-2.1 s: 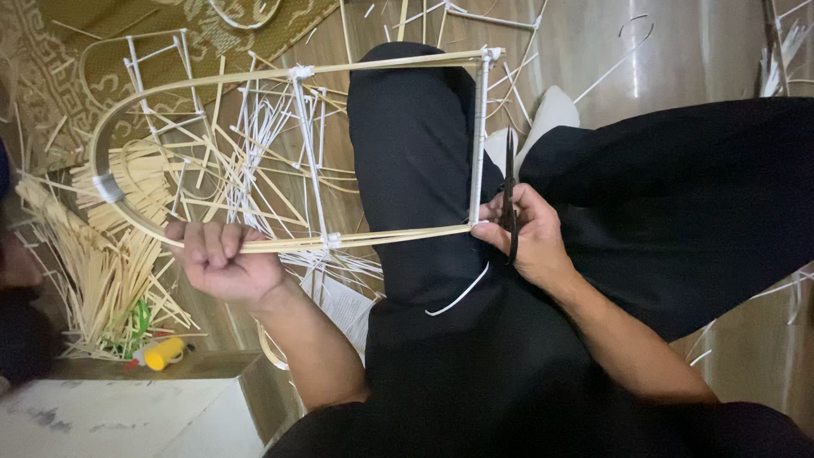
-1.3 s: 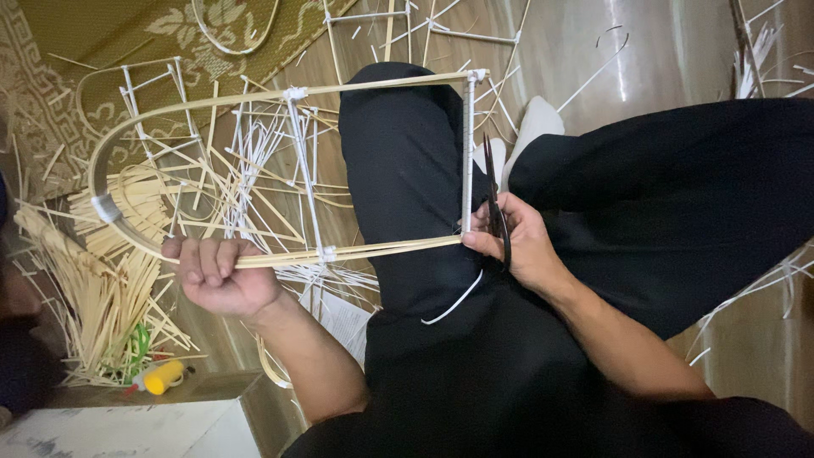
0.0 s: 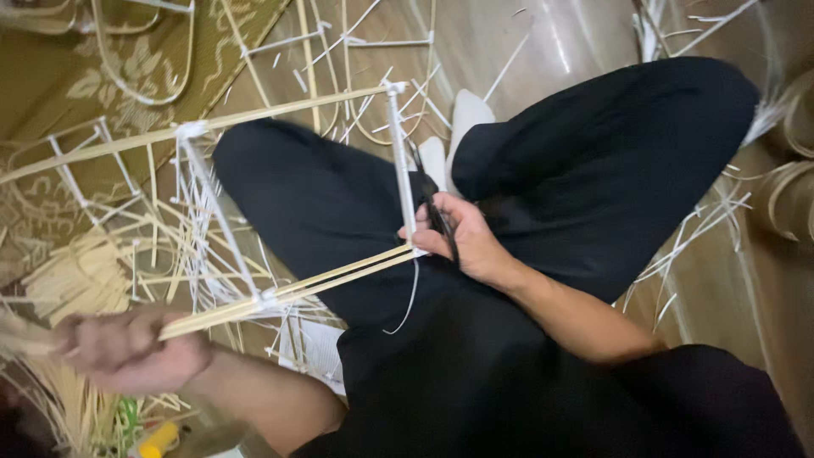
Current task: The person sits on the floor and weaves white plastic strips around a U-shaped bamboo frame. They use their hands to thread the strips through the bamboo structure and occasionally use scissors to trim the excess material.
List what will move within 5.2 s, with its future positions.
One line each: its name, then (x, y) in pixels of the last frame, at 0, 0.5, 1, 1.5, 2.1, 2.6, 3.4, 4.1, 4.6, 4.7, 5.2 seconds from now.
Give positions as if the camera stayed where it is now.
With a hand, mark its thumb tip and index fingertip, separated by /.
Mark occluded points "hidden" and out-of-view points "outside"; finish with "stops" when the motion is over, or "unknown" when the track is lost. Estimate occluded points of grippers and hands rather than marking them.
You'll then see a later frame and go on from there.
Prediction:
U-shaped bamboo frame: (216, 216) (73, 255) (116, 226) (272, 132) (340, 132) (341, 127) (360, 129) (443, 170) (385, 216) (378, 222) (269, 246)
black scissors: (431, 204) (798, 189) hidden hidden hidden hidden hidden hidden hidden hidden hidden
white plastic strip: hidden hidden hidden hidden hidden hidden (665, 173) (617, 222) (565, 294) (558, 297) (485, 305)
left hand: (53, 354)/(66, 358) outside/(10, 363) outside/(23, 342) (127, 286)/(172, 270) (287, 260)/(292, 246) (291, 249)/(306, 247) (324, 244)/(321, 242) (491, 246)/(485, 241) (483, 312)/(473, 298) (488, 307)/(470, 291) (433, 284)/(413, 293)
right hand: (414, 236)/(420, 223) (750, 150)/(721, 148) (598, 224)/(594, 228) (596, 231)/(601, 230) (623, 185)/(629, 185) (633, 168)/(635, 167) (664, 165)/(671, 157) (638, 343)/(618, 311) (491, 369)/(475, 349) (501, 370)/(472, 345) (508, 349)/(460, 320)

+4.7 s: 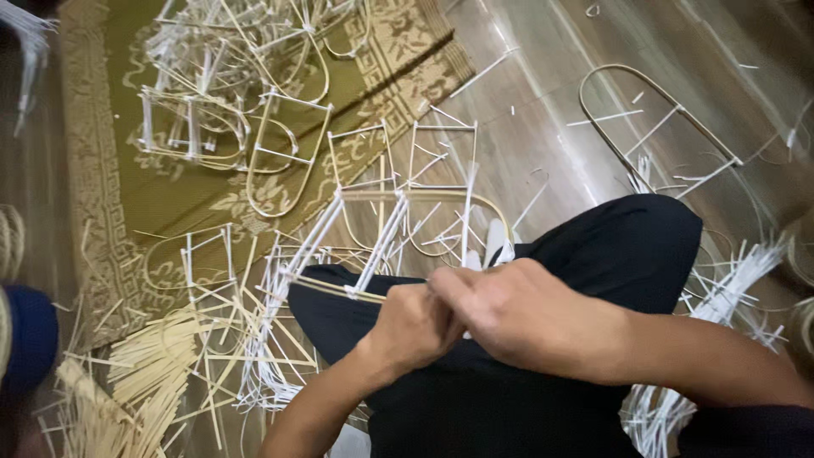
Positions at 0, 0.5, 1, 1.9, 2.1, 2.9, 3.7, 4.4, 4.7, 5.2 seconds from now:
U-shaped bamboo frame: (394, 244) (330, 246) (358, 253) (358, 297) (354, 299) (336, 287) (284, 263) (302, 255) (310, 268) (318, 275)
white plastic strip: (491, 254) (476, 325) (451, 341) (390, 383) (391, 362) (385, 311) (360, 295) (334, 330) (345, 348) (356, 356)
left hand: (472, 311)/(456, 295) (427, 281)/(414, 287) (434, 303)/(427, 303) (352, 349)/(361, 359) (347, 337)/(358, 351) (332, 313)/(344, 322) (257, 267)/(273, 276) (126, 238)/(163, 251) (179, 253)/(203, 257) (199, 263)/(215, 272)
right hand: (467, 317)/(443, 287) (498, 363)/(457, 339) (433, 326)/(418, 305) (396, 367)/(378, 351) (414, 374)/(403, 359) (411, 319)/(417, 326) (383, 299)/(388, 303) (354, 344)/(343, 331) (360, 355)/(363, 356) (365, 355)/(384, 358)

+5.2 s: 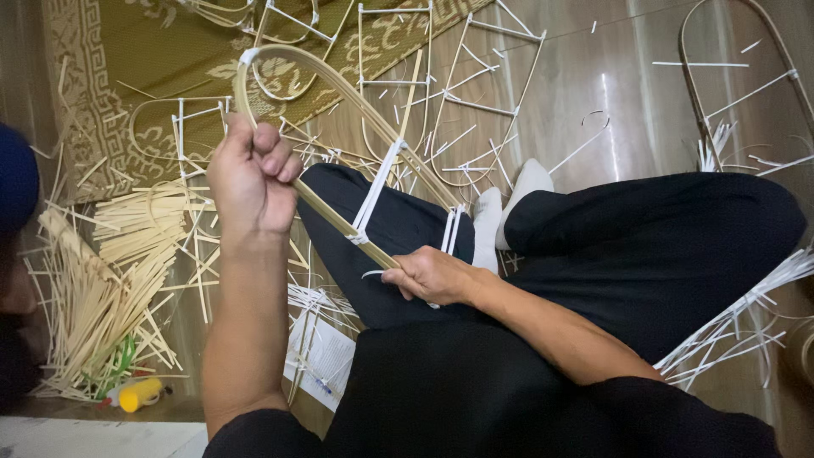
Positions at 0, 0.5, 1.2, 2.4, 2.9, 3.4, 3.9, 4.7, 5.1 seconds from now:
U-shaped bamboo frame: (362, 176) (370, 151) (266, 160) (301, 224) (318, 218) (311, 224) (312, 221) (310, 227) (386, 204)
white plastic strip: (374, 274) (377, 258) (404, 232) (339, 255) (359, 255) (426, 304) (349, 254) (350, 254) (371, 239)
left hand: (232, 114)/(250, 131) (194, 118)/(235, 130) (343, 227)/(333, 226) (318, 249)/(321, 250) (327, 243)/(331, 253) (339, 252)/(339, 262) (340, 253)/(340, 257) (335, 251)/(339, 259) (348, 235)/(361, 252)
right hand: (385, 277)/(402, 285) (389, 271)/(394, 259) (424, 237)/(412, 252) (356, 273)/(375, 276) (368, 246)/(360, 281) (358, 254)/(355, 285) (353, 262)/(354, 257) (360, 262)/(362, 258) (385, 245)/(380, 236)

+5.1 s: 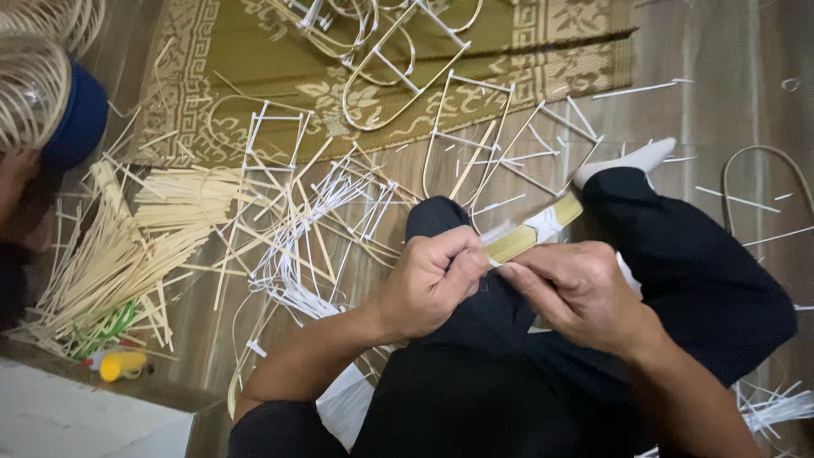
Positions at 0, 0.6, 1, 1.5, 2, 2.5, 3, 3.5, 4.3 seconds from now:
U-shaped bamboo frame: (521, 238) (512, 226) (502, 220) (498, 216) (494, 215) (518, 238) (495, 211) (498, 243) (505, 215)
white plastic strip: (496, 263) (490, 252) (484, 249) (477, 246) (476, 246) (468, 226) (451, 209) (477, 209) (489, 263)
left hand: (481, 255)/(480, 272) (476, 242)/(476, 265) (470, 238)/(470, 260) (463, 235)/(467, 260) (456, 233)/(462, 258) (478, 250)/(485, 273) (459, 229)/(474, 247) (489, 238)/(497, 255) (475, 222)/(476, 242)
right hand: (508, 272)/(502, 264) (500, 262)/(493, 257) (493, 256)/(486, 257) (490, 253)/(483, 252) (497, 250)/(483, 251) (457, 200)/(444, 205) (464, 226)/(454, 199) (487, 233)/(480, 219) (495, 302)/(494, 298)

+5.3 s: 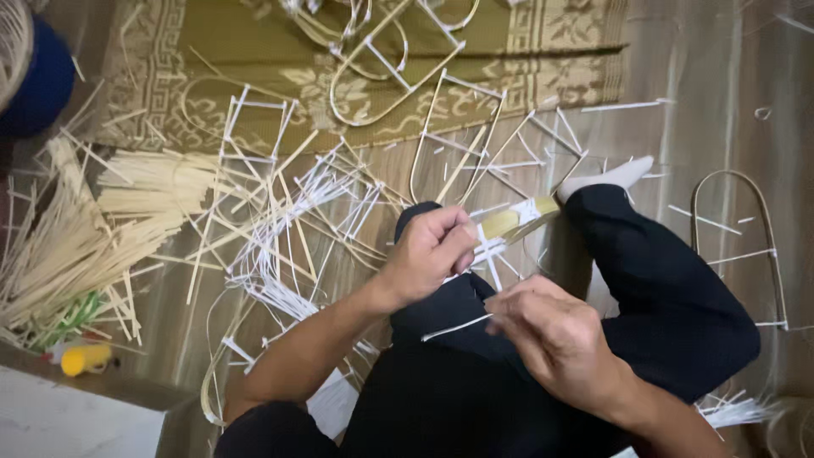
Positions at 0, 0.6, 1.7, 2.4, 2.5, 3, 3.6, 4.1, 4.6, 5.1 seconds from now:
U-shaped bamboo frame: (509, 225) (512, 235) (518, 239) (539, 258) (531, 256) (454, 217) (423, 174) (487, 234) (483, 233) (494, 213)
white plastic strip: (493, 280) (487, 278) (516, 338) (485, 243) (482, 240) (453, 221) (511, 271) (497, 282) (475, 285) (509, 314)
left hand: (473, 227)/(473, 245) (474, 237)/(472, 257) (486, 252)/(476, 266) (491, 265)/(498, 283) (485, 264)/(494, 280) (472, 250)/(482, 252) (485, 247)/(475, 247) (463, 257)/(465, 277) (463, 259)/(456, 278) (463, 236)/(453, 246)
right hand: (503, 308)/(504, 310) (504, 292)/(503, 288) (499, 289)/(492, 273) (476, 219)/(468, 219) (475, 214)/(467, 210) (514, 260)/(523, 223) (515, 302)/(507, 288) (498, 305)/(493, 290) (483, 294)/(481, 284) (545, 310)/(556, 276)

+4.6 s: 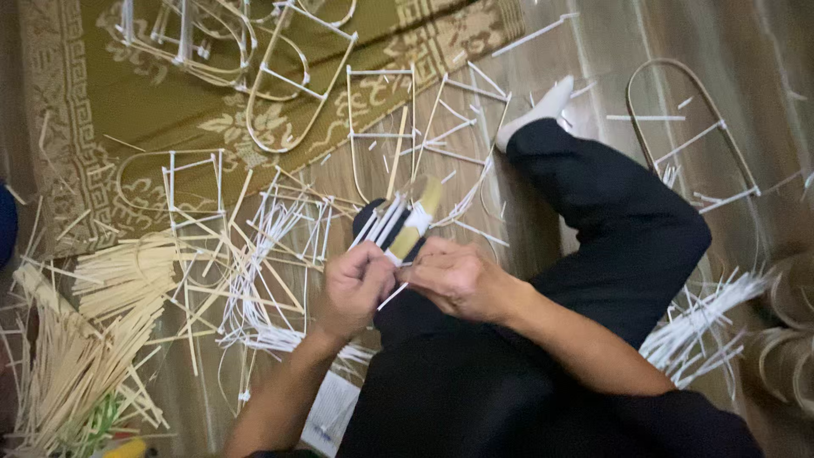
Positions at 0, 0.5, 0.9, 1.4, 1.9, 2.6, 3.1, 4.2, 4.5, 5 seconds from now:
U-shaped bamboo frame: (397, 226) (397, 205) (409, 217) (464, 256) (378, 218) (350, 197) (329, 192) (440, 197) (442, 208) (496, 252)
white plastic strip: (401, 282) (446, 294) (409, 257) (404, 246) (381, 232) (448, 258) (451, 264) (457, 269) (438, 252) (439, 240)
left hand: (386, 259)/(389, 278) (376, 239)/(371, 251) (382, 251)/(385, 259) (425, 278)/(439, 289) (433, 259)/(440, 257) (435, 249)/(425, 254) (434, 254)/(428, 258) (414, 231)/(409, 242) (426, 248)/(418, 251) (449, 267)/(459, 280)
right hand: (412, 287)/(404, 280) (461, 285)/(462, 248) (426, 265)/(419, 271) (393, 230)/(391, 220) (466, 288)/(459, 249) (461, 281)/(452, 275) (454, 303)/(449, 291) (459, 267)/(458, 226) (455, 261)/(451, 265) (430, 224)/(432, 216)

